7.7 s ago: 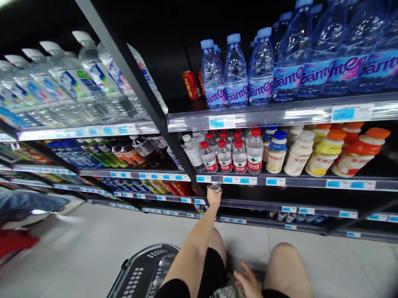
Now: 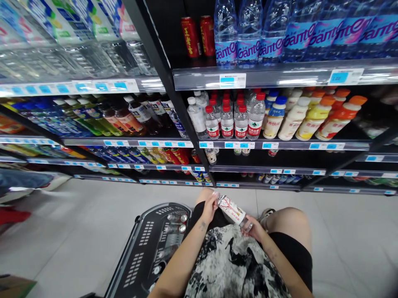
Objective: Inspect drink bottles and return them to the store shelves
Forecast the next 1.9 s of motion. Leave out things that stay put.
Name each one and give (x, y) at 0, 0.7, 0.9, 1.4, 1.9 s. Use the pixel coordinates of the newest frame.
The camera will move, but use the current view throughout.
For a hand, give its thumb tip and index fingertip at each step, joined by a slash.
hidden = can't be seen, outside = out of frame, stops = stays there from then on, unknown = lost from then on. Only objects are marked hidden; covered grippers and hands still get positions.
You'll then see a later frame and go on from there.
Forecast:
clear bottle with white and red branch label: (232, 210) (231, 207) (235, 201) (244, 194) (248, 199)
left hand: (218, 194)/(218, 198) (220, 192)/(221, 195) (234, 200)/(230, 197) (252, 209)/(241, 194) (259, 221)/(248, 195)
right hand: (245, 215)/(242, 225) (241, 217)/(238, 222) (238, 217)/(238, 216) (249, 209)/(245, 212) (262, 210)/(254, 224)

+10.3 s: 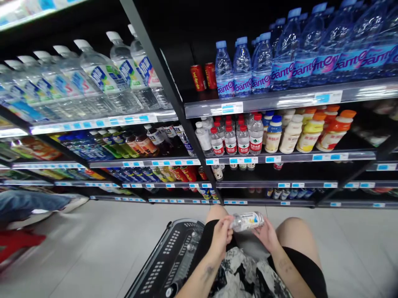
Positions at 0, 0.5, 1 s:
clear bottle with white, yellow and blue label: (247, 221) (246, 222) (241, 227)
left hand: (233, 217)/(231, 219) (228, 210)/(228, 211) (223, 218)/(224, 220)
right hand: (263, 216)/(258, 215) (263, 217)/(255, 225) (257, 219)/(247, 230)

